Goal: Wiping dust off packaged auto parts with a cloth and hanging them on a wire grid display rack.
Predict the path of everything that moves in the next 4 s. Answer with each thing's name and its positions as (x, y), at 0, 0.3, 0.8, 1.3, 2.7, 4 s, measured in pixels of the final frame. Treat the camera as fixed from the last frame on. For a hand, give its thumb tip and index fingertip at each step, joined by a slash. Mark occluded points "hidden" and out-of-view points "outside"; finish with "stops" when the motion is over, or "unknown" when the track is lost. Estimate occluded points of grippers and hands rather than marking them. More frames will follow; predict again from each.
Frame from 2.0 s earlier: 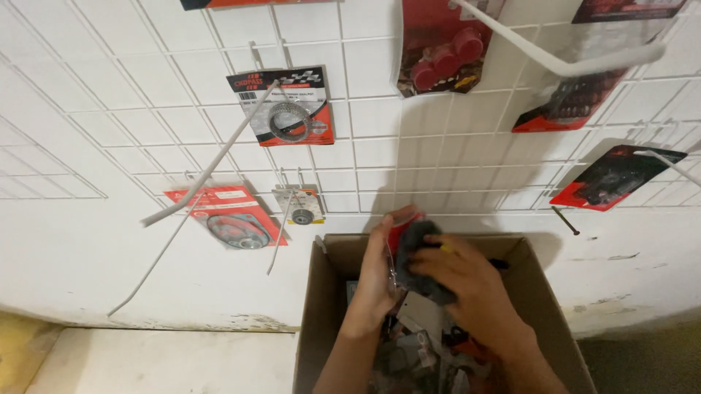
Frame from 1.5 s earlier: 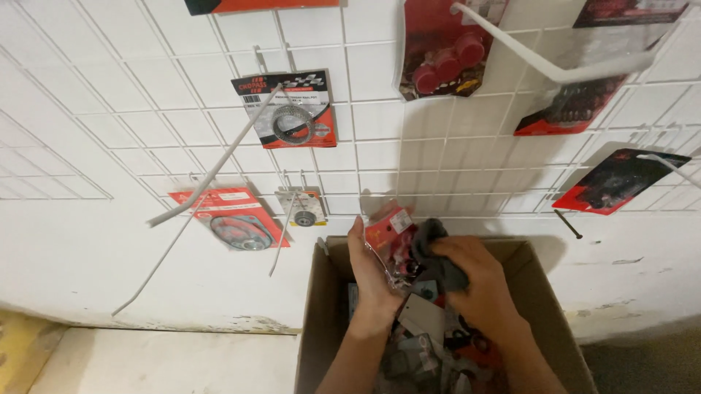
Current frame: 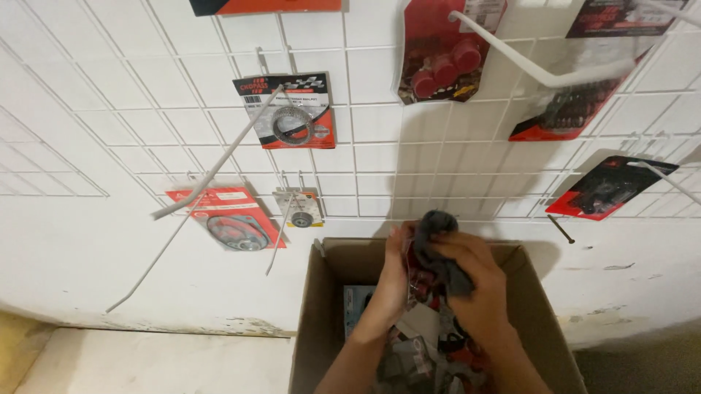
red blister pack of roller weights: (417, 260) (424, 266) (422, 254) (444, 230) (438, 236) (426, 264)
dark gray cloth: (440, 251) (458, 240) (472, 229) (492, 244) (415, 260) (460, 233)
left hand: (391, 225)/(434, 215) (402, 230)/(436, 227) (390, 222)/(413, 203) (446, 252)/(425, 224) (417, 244)/(430, 228) (414, 233)/(428, 235)
right hand: (450, 267)/(443, 235) (457, 262)/(456, 233) (478, 222)/(478, 213) (453, 258)/(459, 227) (413, 292)/(403, 261) (445, 273)/(442, 237)

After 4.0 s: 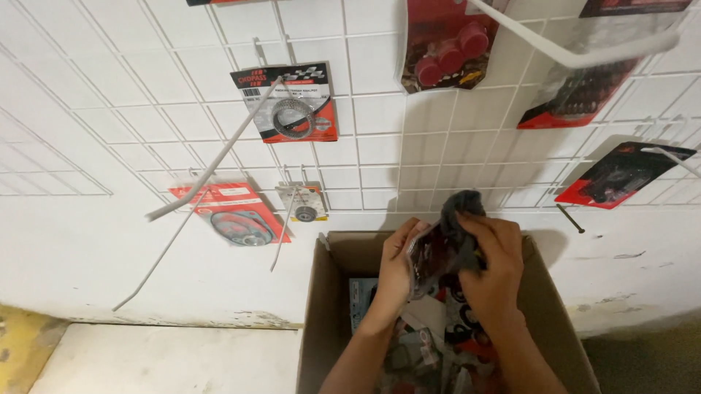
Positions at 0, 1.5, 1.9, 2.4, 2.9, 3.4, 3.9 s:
red blister pack of roller weights: (429, 258) (416, 228) (413, 230) (399, 228) (390, 235) (420, 229) (419, 230)
dark gray cloth: (463, 227) (411, 263) (402, 270) (400, 269) (429, 242) (405, 263) (404, 267)
left hand: (417, 227)/(430, 229) (394, 237)/(394, 216) (396, 224)/(404, 226) (384, 232)/(394, 232) (376, 231)/(389, 227) (381, 232)/(405, 222) (370, 255)/(386, 249)
right hand: (448, 267)/(445, 231) (411, 304)/(404, 265) (407, 314)/(392, 274) (402, 306)/(393, 269) (429, 274)/(428, 236) (411, 305)/(392, 268) (421, 306)/(397, 271)

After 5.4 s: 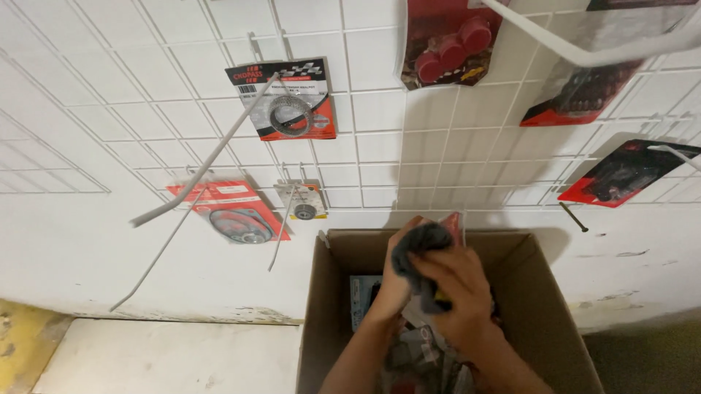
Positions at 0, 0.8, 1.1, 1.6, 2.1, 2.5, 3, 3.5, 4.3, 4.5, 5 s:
red blister pack of roller weights: (447, 233) (402, 243) (400, 232) (409, 242) (422, 249) (423, 250) (444, 227) (413, 250) (411, 251) (445, 226) (410, 257)
dark gray cloth: (421, 260) (433, 239) (426, 255) (444, 246) (455, 219) (452, 224) (420, 255) (428, 249) (440, 235) (421, 253) (428, 247)
left hand: (429, 239)/(441, 238) (395, 226)/(408, 214) (385, 225)/(401, 219) (401, 229)/(413, 213) (407, 223)/(419, 215) (410, 228)/(413, 213) (409, 228)/(417, 215) (412, 229)/(429, 218) (401, 221)/(411, 214) (406, 221)/(419, 215) (410, 233)/(422, 215)
right hand: (416, 289)/(417, 261) (444, 275)/(425, 239) (447, 293)/(418, 259) (458, 286)/(428, 249) (456, 249)/(453, 212) (449, 246)/(452, 217) (419, 279)/(414, 247) (430, 277)/(425, 241) (442, 253)/(438, 229) (422, 275)/(418, 249) (428, 275)/(426, 241)

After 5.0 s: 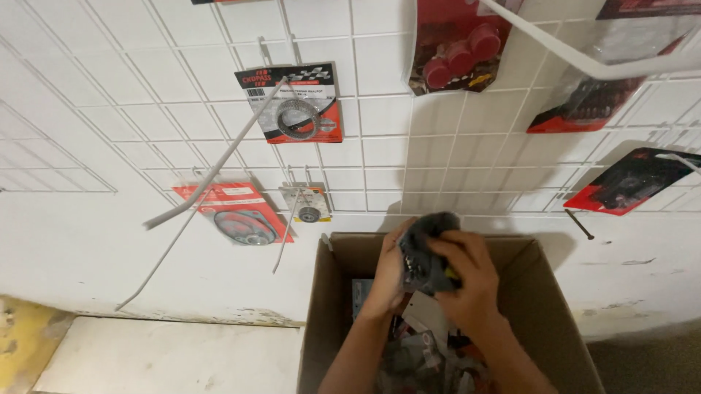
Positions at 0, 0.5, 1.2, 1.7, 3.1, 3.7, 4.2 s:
red blister pack of roller weights: (414, 260) (426, 260) (419, 255) (421, 230) (411, 248) (412, 254) (423, 255)
dark gray cloth: (433, 251) (459, 233) (453, 233) (408, 270) (437, 254) (444, 239) (456, 241)
left hand: (414, 236)/(427, 219) (414, 235)/(419, 215) (404, 236)/(407, 217) (399, 241)/(400, 215) (399, 228)/(412, 230) (401, 232)/(409, 216) (421, 229)/(429, 237)
right hand: (432, 279)/(430, 245) (457, 263)/(457, 227) (452, 259)/(452, 226) (412, 310)/(404, 272) (438, 286)/(433, 249) (444, 270)/(443, 232) (452, 248)/(459, 229)

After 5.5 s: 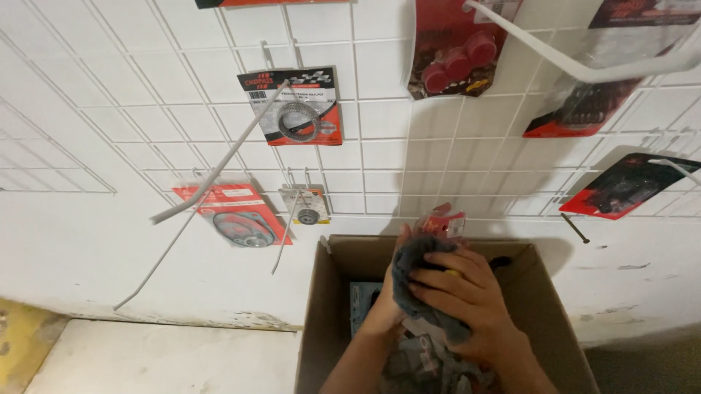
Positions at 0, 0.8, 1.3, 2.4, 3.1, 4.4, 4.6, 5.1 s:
red blister pack of roller weights: (440, 230) (451, 233) (440, 254) (440, 262) (445, 230) (442, 258) (437, 271) (430, 253)
dark gray cloth: (423, 278) (428, 271) (469, 241) (470, 242) (430, 270) (482, 234) (458, 244) (464, 243)
left hand: (413, 226)/(440, 241) (419, 229)/(459, 220) (416, 233)/(451, 220) (422, 236)/(454, 239) (411, 231)/(442, 235) (431, 233)/(450, 224) (431, 235)/(454, 231) (412, 228)/(446, 222)
right hand: (429, 305)/(419, 287) (433, 307)/(428, 271) (463, 272)/(456, 247) (463, 270)/(459, 247) (431, 309)/(424, 276) (475, 250)/(473, 228) (455, 264)/(453, 234) (457, 277)/(450, 251)

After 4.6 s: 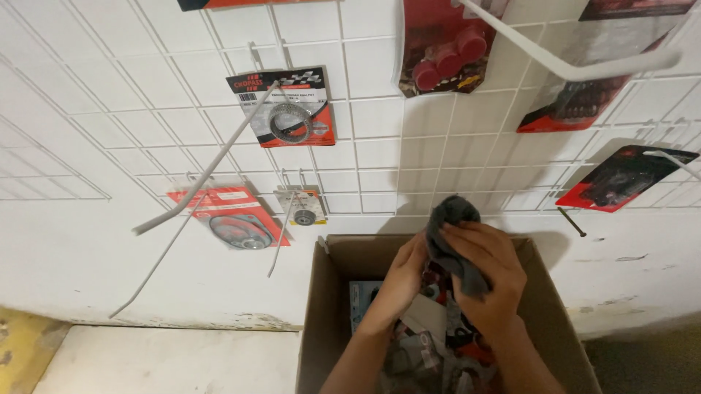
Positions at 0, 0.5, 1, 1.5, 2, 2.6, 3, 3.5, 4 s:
red blister pack of roller weights: (433, 268) (426, 251) (443, 231) (440, 227) (399, 227) (398, 224) (419, 220) (428, 239) (426, 237)
dark gray cloth: (453, 241) (460, 240) (427, 270) (430, 264) (416, 273) (411, 279) (430, 261) (481, 239) (465, 258)
left hand: (426, 233)/(450, 229) (407, 227)/(442, 219) (412, 229)/(443, 232) (410, 227)/(440, 224) (372, 218)/(401, 195) (367, 218)/(409, 220) (400, 226)/(410, 208) (396, 219)/(401, 204) (436, 246)/(421, 214)
right hand: (450, 261)/(448, 231) (453, 274)/(445, 248) (431, 301)/(422, 276) (434, 292)/(425, 271) (421, 298)/(410, 279) (408, 307)/(398, 287) (423, 291)/(415, 264) (451, 243)/(461, 230) (477, 262)/(457, 229)

